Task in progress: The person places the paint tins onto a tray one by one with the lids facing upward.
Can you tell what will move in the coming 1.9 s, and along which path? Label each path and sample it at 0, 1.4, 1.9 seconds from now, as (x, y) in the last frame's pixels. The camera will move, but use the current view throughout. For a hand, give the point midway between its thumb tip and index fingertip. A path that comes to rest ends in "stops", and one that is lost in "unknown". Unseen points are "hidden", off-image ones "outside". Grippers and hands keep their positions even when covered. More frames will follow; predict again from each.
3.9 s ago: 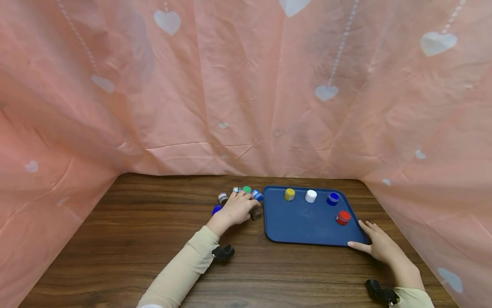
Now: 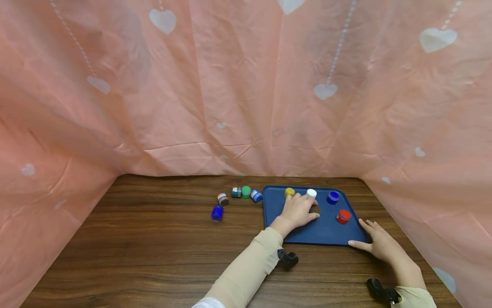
left hand: (323, 210) (320, 211) (311, 214)

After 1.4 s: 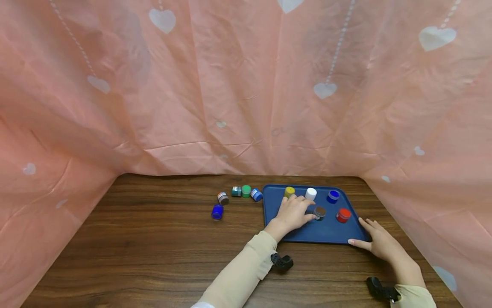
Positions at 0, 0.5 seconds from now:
left hand: (320, 210) (311, 213)

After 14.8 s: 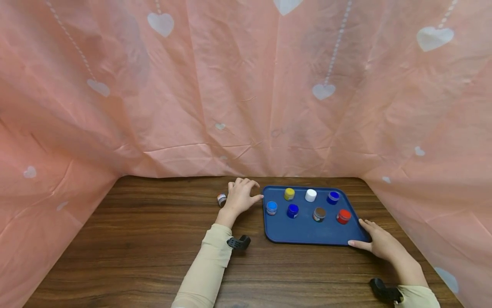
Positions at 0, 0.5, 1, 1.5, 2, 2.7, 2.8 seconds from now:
green paint tin: (246, 191) (246, 191) (247, 192) (249, 196) (254, 193) (276, 196) (278, 197)
left hand: (265, 192) (256, 189) (254, 191) (256, 194) (261, 192) (283, 195) (284, 196)

